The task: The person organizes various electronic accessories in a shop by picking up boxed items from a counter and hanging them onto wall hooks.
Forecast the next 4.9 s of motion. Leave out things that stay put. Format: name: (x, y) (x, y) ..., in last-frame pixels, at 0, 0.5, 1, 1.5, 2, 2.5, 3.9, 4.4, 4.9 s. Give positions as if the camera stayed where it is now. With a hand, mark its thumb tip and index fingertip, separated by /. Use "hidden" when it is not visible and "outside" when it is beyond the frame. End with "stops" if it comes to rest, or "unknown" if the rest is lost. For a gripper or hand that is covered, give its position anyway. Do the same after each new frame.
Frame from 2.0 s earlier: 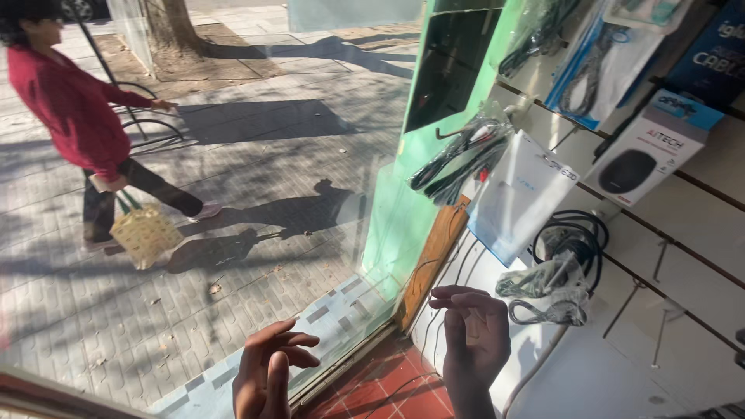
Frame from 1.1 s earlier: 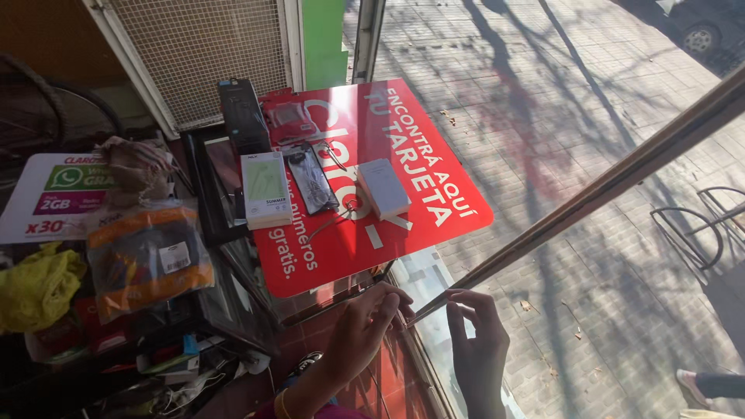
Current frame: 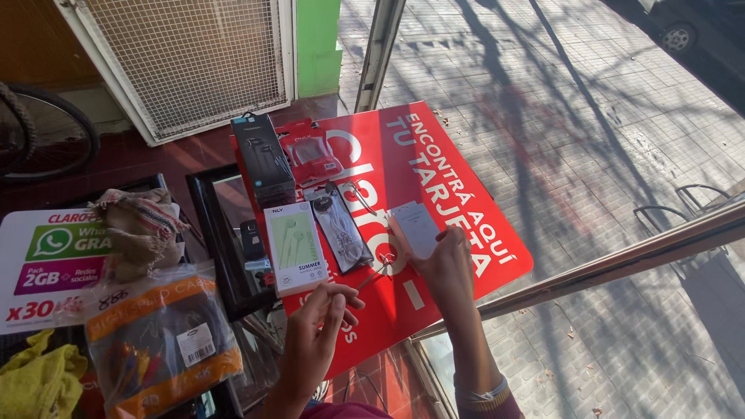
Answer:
white Lightning cable box: (416, 229) (418, 226) (482, 274) outside outside outside outside outside outside
white Lightning cable box: hidden hidden (457, 255) (646, 398) outside outside outside outside outside
left hand: (342, 297)/(358, 298) (346, 299)/(361, 300) (432, 312)/(429, 285) outside/(599, 407) outside outside outside outside outside
right hand: (406, 254)/(440, 238) (403, 254)/(433, 239) (454, 304)/(505, 305) outside outside outside outside outside unknown

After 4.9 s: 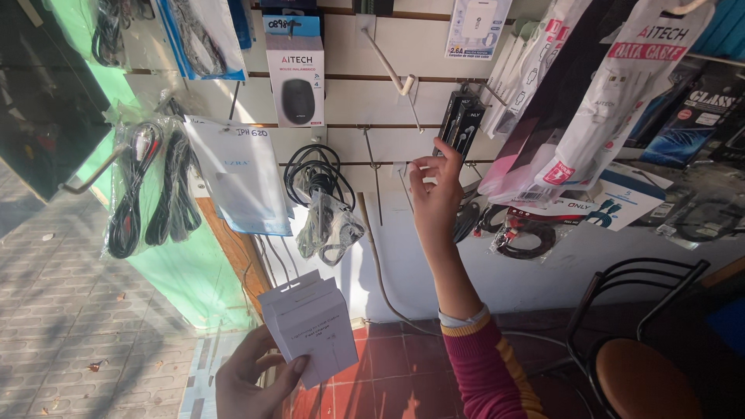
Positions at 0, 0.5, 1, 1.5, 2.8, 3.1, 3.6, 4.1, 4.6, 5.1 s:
white Lightning cable box: (318, 336) (309, 353) (305, 359) (329, 341) (427, 171) (428, 167) (416, 153) (406, 130) (419, 111) (419, 111)
white Lightning cable box: (279, 314) (271, 326) (268, 330) (295, 308) (344, 277) (342, 277) (344, 282) (346, 280) (357, 271) (405, 259)
left hand: (302, 357)/(293, 323) (297, 366)/(281, 331) (293, 374)/(276, 336) (316, 350)/(305, 319) (329, 293)/(328, 275) (327, 293)/(327, 275) (329, 296)/(330, 280) (330, 294)/(331, 281) (340, 287)/(342, 273) (371, 279)/(369, 258)
right hand: (412, 168)/(431, 146) (427, 115)/(420, 110) (426, 114)/(420, 114) (419, 152)/(434, 128) (432, 179)/(436, 164) (432, 176)/(435, 161) (420, 162)/(424, 149) (413, 135)/(416, 126) (403, 197)/(402, 179) (413, 267)/(411, 252)

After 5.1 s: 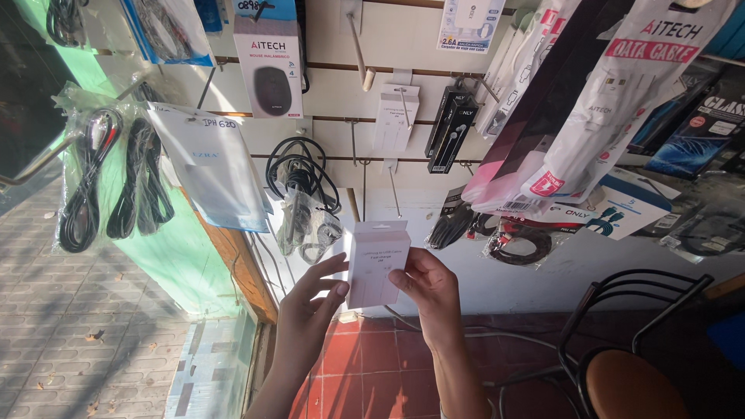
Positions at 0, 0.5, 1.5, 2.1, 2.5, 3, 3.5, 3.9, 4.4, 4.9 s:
white Lightning cable box: (378, 265) (397, 175) (399, 151) (399, 127) (412, 132) stops
left hand: (345, 283)/(346, 260) (307, 306)/(324, 301) (295, 312)/(316, 313) (272, 320)/(296, 321) (242, 339)/(270, 336) outside/(190, 409) outside outside unknown
right hand: (391, 272)/(392, 255) (413, 179)/(418, 161) (408, 156)/(414, 145) (413, 140)/(419, 122) (413, 195)/(420, 177) (323, 302)/(309, 297) outside outside unknown

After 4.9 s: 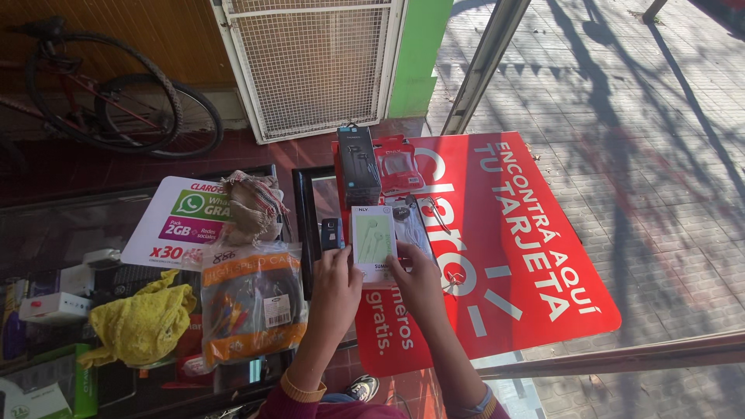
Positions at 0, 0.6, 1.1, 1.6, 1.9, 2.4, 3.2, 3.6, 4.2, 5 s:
green and white earphone box: (374, 244) (440, 259) (560, 366) outside outside outside outside outside hidden hidden
left hand: (358, 263)/(351, 249) (413, 279)/(408, 255) (523, 369)/(525, 350) outside/(582, 396) outside outside outside outside outside outside
right hand: (384, 258)/(392, 245) (454, 283)/(468, 257) (575, 400)/(582, 367) outside outside outside outside unknown

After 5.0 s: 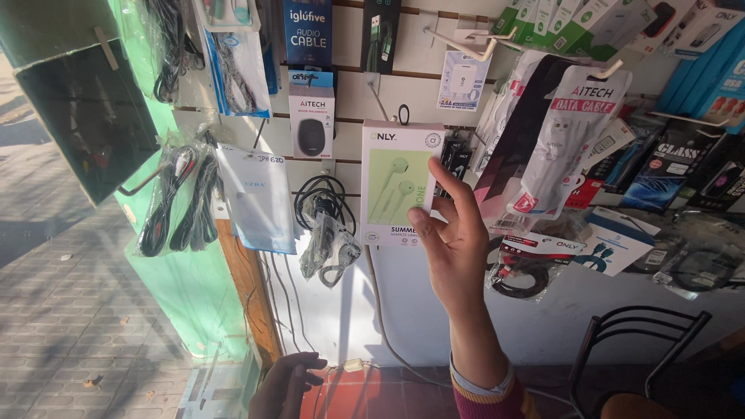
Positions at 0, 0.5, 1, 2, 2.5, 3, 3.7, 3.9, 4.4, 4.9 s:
green and white earphone box: (400, 185) (385, 191) (383, 196) (382, 186) (375, 159) (369, 144) (369, 133) (368, 132) (387, 132) (387, 132)
left hand: (299, 365)/(318, 363) (297, 369)/(315, 366) (299, 373)/(317, 368) (305, 377)/(322, 374) (296, 380)/(312, 374) (286, 384)/(303, 376) (277, 389)/(294, 379) (274, 390)/(290, 380) (271, 393)/(287, 386) outside
right hand: (417, 212)/(434, 169) (404, 212)/(422, 165) (408, 214)/(427, 162) (399, 198)/(414, 163) (386, 170)/(394, 157) (381, 154)/(388, 141) (382, 141)/(382, 135) (387, 140)/(384, 129) (390, 147)/(401, 116) (348, 264)/(336, 250)

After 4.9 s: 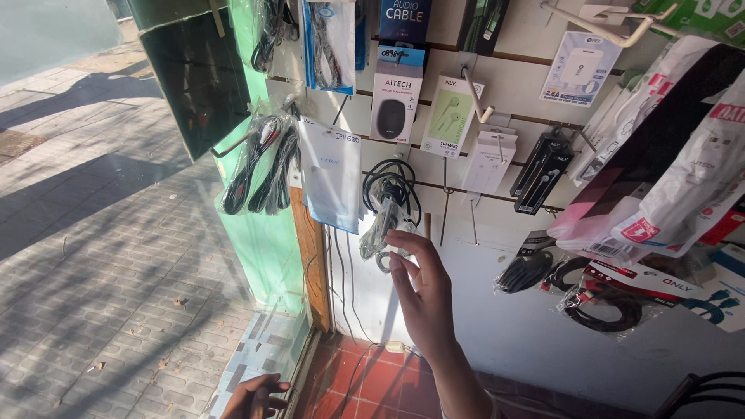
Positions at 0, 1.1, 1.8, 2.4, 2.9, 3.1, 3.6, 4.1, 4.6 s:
green and white earphone box with window: hidden hidden hidden hidden outside outside (417, 271) (515, 202) (511, 217)
left hand: (265, 387)/(278, 375) outside unknown
right hand: (397, 260)/(386, 243) outside unknown

